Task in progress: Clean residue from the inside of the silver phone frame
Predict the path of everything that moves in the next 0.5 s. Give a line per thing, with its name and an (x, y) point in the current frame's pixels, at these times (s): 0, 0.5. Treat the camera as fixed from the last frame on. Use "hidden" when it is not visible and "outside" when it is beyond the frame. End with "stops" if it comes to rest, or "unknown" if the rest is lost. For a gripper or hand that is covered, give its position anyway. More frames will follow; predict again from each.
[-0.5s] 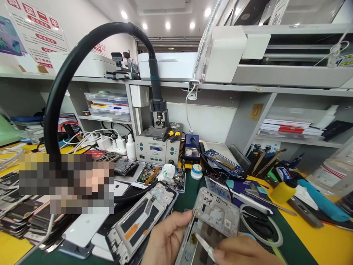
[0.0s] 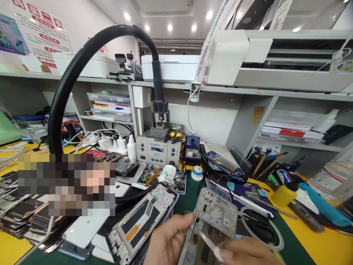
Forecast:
silver phone frame: (196, 225) (183, 217)

